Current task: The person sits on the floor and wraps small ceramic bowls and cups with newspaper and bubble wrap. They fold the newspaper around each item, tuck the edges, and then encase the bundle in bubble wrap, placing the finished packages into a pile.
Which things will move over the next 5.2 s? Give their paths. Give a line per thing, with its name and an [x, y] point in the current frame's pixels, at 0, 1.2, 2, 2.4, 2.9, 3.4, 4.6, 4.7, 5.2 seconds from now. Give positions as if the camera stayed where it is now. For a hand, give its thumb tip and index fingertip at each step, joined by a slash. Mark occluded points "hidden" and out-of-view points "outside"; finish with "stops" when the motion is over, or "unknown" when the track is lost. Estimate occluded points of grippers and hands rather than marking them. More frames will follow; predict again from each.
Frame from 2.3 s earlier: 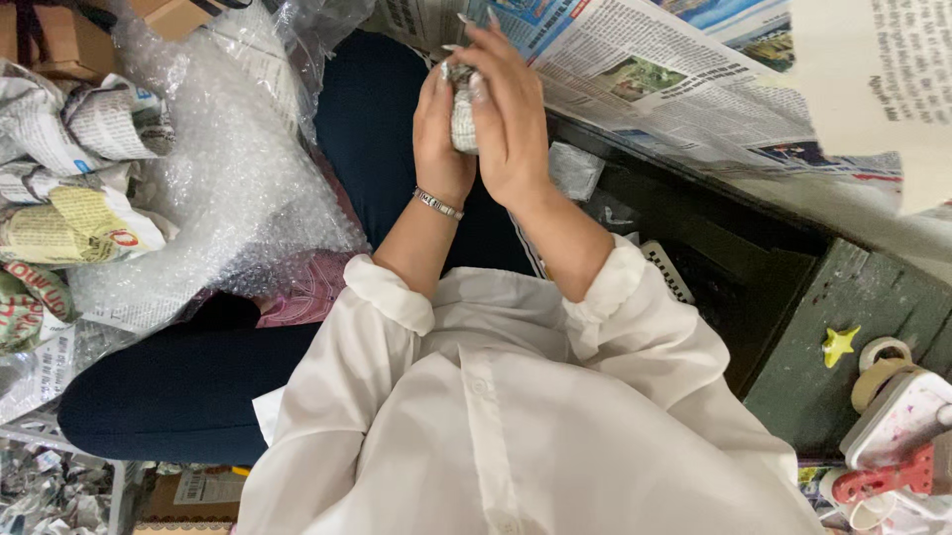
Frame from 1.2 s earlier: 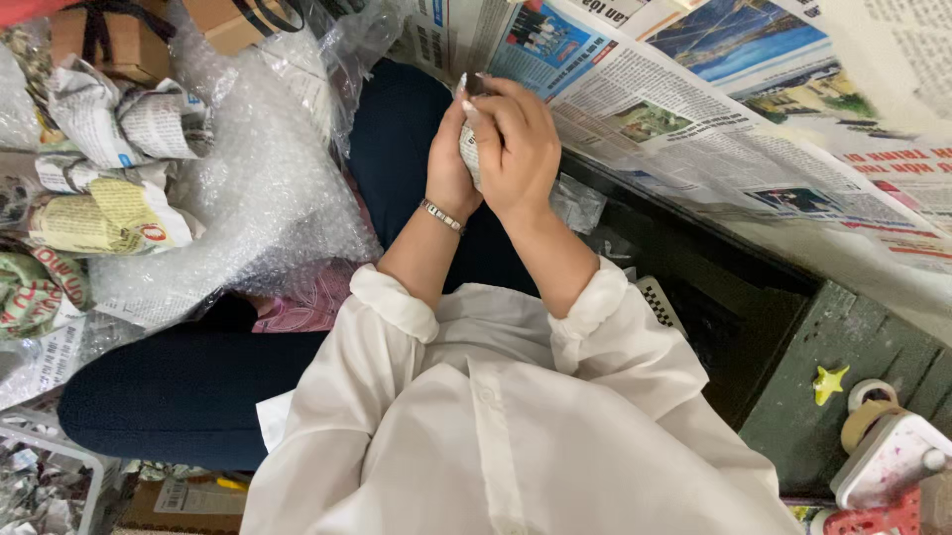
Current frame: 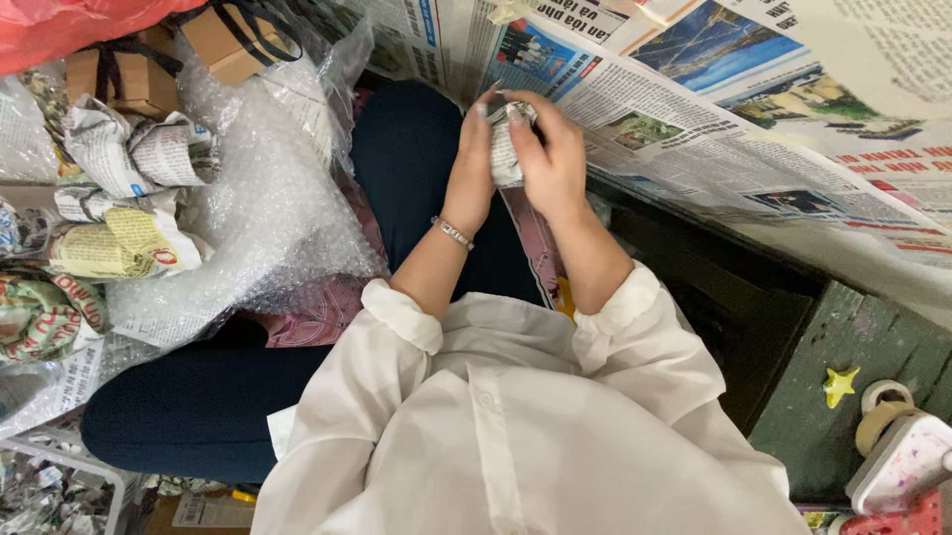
small newspaper-wrapped bundle: [507, 144] [491, 151] [506, 129] [496, 131] [497, 147] [495, 146] [480, 136] [474, 129] [451, 114]
left hand: [476, 115]/[495, 89] [461, 114]/[476, 86] [512, 139]/[495, 99] [482, 129]/[479, 103] [490, 133]/[493, 108] [487, 134]/[491, 112] [479, 134]/[476, 104] [461, 129]/[462, 92] [434, 119]/[434, 82]
right hand: [514, 119]/[513, 95] [498, 122]/[491, 106] [543, 94]/[522, 100] [493, 116]/[504, 99] [517, 110]/[514, 110] [516, 110]/[512, 113] [497, 109]/[498, 92] [479, 106]/[492, 68] [435, 77]/[475, 14]

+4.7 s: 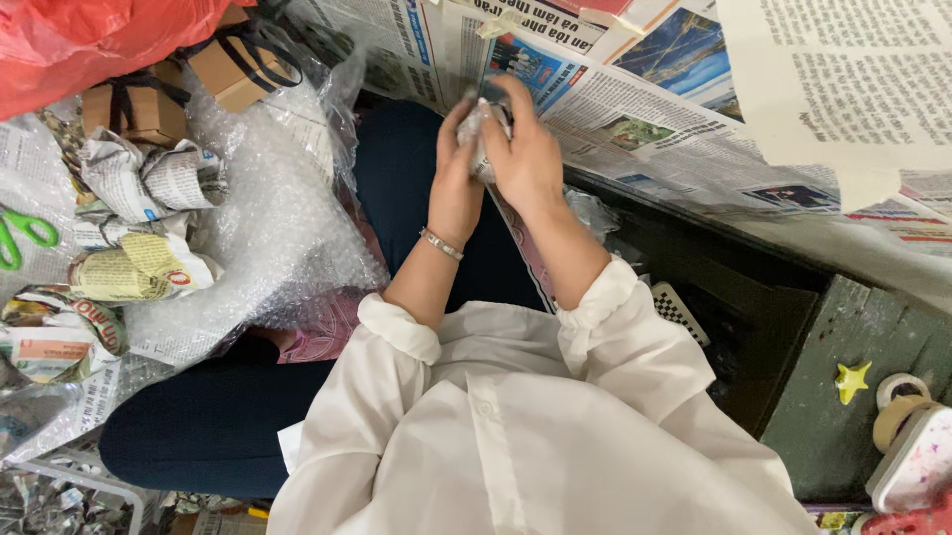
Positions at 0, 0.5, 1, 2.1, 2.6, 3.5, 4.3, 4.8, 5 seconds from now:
small newspaper-wrapped bundle: [482, 137] [459, 124] [457, 120] [493, 138] [506, 182] [494, 167] [493, 163] [489, 164] [472, 153]
left hand: [470, 137]/[470, 102] [444, 129]/[443, 94] [440, 128]/[439, 94] [460, 149]/[462, 112] [538, 202]/[512, 149] [527, 180]/[499, 130] [530, 181]/[505, 130] [526, 176]/[497, 130] [507, 165]/[467, 122]
right hand: [485, 115]/[497, 78] [443, 89]/[479, 29] [441, 87]/[475, 32] [520, 97]/[500, 100] [510, 134]/[483, 133] [488, 135]/[464, 132] [489, 114]/[466, 115] [496, 113]/[470, 128] [497, 116]/[464, 132]

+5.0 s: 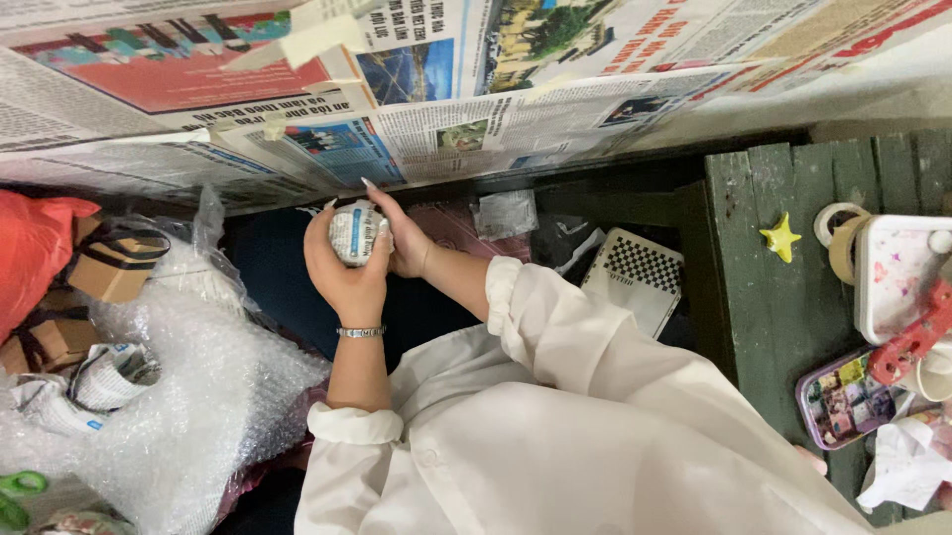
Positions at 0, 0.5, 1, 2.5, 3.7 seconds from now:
small newspaper-wrapped bundle: [355, 233] [287, 245] [272, 278] [238, 359] [153, 395]
left hand: [383, 233]/[333, 212] [265, 285]/[259, 223] [243, 276]/[259, 241] [226, 357]/[252, 324] [199, 402]/[111, 402]
right hand: [372, 194]/[348, 217] [293, 275]/[262, 245] [264, 286]/[238, 270] [211, 381]/[182, 380] [207, 404]/[134, 395]

